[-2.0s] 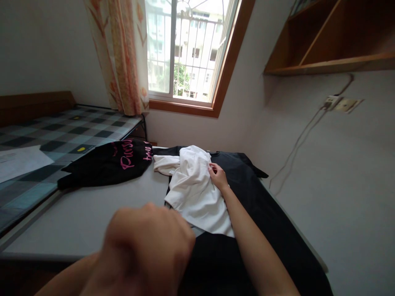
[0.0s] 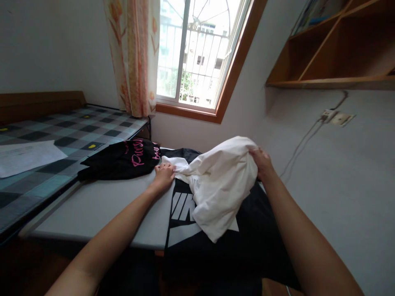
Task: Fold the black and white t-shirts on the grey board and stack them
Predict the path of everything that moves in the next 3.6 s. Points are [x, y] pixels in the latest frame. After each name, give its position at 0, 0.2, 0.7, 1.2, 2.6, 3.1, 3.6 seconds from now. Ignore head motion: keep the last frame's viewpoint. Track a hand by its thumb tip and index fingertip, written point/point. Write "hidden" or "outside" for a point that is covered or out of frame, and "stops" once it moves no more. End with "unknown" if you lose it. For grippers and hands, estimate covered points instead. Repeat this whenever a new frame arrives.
white t-shirt: [219, 183] [220, 189] [228, 186] [226, 200] [230, 165] [214, 193] [209, 188]
left hand: [174, 174]/[177, 169] [172, 171]/[175, 169] [168, 160]/[169, 159] [172, 164]/[174, 158] [199, 181]/[201, 181] unknown
right hand: [249, 149]/[249, 149] [244, 168]/[250, 167] [264, 168]/[273, 170] [195, 177]/[194, 165] [275, 101]/[279, 94] [251, 186]/[249, 179] [229, 191]/[231, 187]

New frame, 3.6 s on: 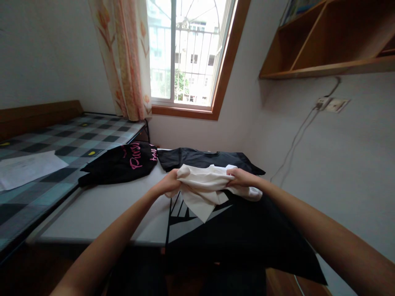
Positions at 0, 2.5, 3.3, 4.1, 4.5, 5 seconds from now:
white t-shirt: [207, 184] [236, 196] [216, 198] [212, 197] [211, 196] [210, 190]
left hand: [185, 184]/[190, 181] [178, 116]/[181, 119] [178, 147]/[179, 150] [183, 157]/[185, 153] [195, 151]/[195, 154] [189, 144]/[187, 144]
right hand: [226, 185]/[228, 182] [273, 125]/[268, 126] [243, 150]/[241, 153] [223, 155]/[226, 159] [229, 155]/[229, 156] [227, 139]/[226, 140]

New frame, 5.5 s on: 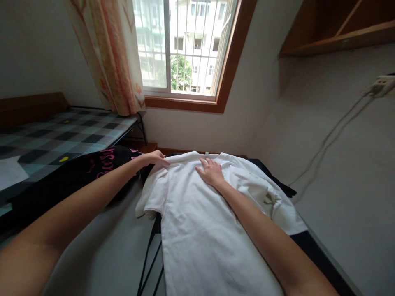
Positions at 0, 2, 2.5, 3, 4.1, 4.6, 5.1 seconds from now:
white t-shirt: [209, 222] [215, 221] [213, 225] [215, 228] [210, 224] stops
right hand: [196, 168]/[200, 159] [285, 157]/[286, 154] [267, 168]/[274, 166] [260, 168]/[257, 171] [261, 191]/[261, 191] [274, 187]/[267, 181] [261, 186]/[260, 183]

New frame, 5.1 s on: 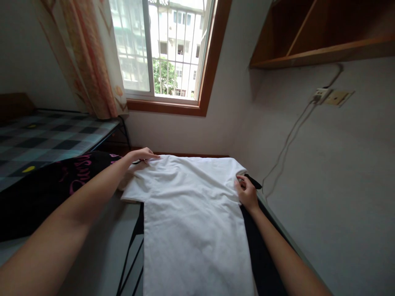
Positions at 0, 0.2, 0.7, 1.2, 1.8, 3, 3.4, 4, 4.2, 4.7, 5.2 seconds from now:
white t-shirt: [194, 218] [194, 218] [197, 221] [198, 220] [198, 226] [216, 262] [212, 247] [207, 229] [205, 227] stops
left hand: [161, 159]/[152, 159] [155, 151]/[148, 153] [157, 176]/[158, 170] outside/[166, 279] outside outside outside [132, 194]/[127, 183] [133, 190]/[130, 183] [109, 209]/[112, 205] [120, 173]/[116, 169]
right hand: [235, 181]/[235, 178] [235, 182]/[235, 178] [240, 179]/[240, 177] [236, 179]/[237, 188] [248, 208]/[252, 209] unknown

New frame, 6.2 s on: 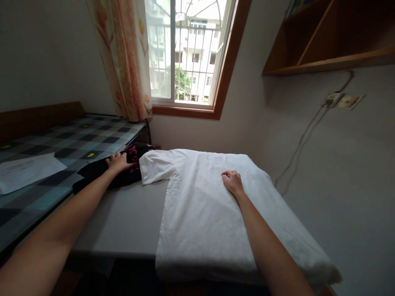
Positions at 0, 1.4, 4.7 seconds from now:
white t-shirt: [216, 206] [215, 223] [177, 205]
black t-shirt with pink lettering: [115, 169] [218, 188] [200, 188]
left hand: [136, 162]/[127, 157] [189, 175]/[185, 167] [162, 172]/[162, 167]
right hand: [224, 175]/[222, 175] [230, 168]/[230, 168] [213, 159]/[210, 157]

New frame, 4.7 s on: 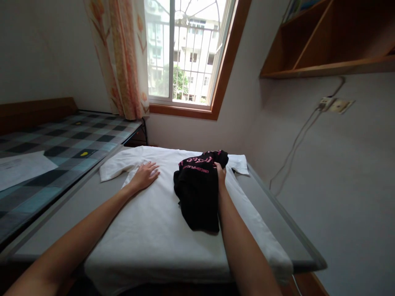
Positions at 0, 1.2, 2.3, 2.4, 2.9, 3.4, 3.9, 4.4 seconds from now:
white t-shirt: [176, 206] [192, 220] stops
black t-shirt with pink lettering: [199, 189] [172, 187] [172, 196] [172, 196] [170, 197] [174, 186] [175, 187] [178, 176]
left hand: [160, 172]/[160, 167] [156, 164]/[146, 155] [166, 178]/[168, 170] [167, 180]/[170, 171] [160, 168]/[156, 166] [119, 154]/[115, 154] [156, 178]/[164, 173] [131, 161]/[131, 160]
right hand: [212, 159]/[209, 157] [182, 173]/[183, 173] [194, 166]/[198, 165] [193, 167]/[196, 166] [195, 169]/[193, 166] [234, 169]/[239, 167] [189, 178]/[188, 171] [231, 170]/[231, 164]

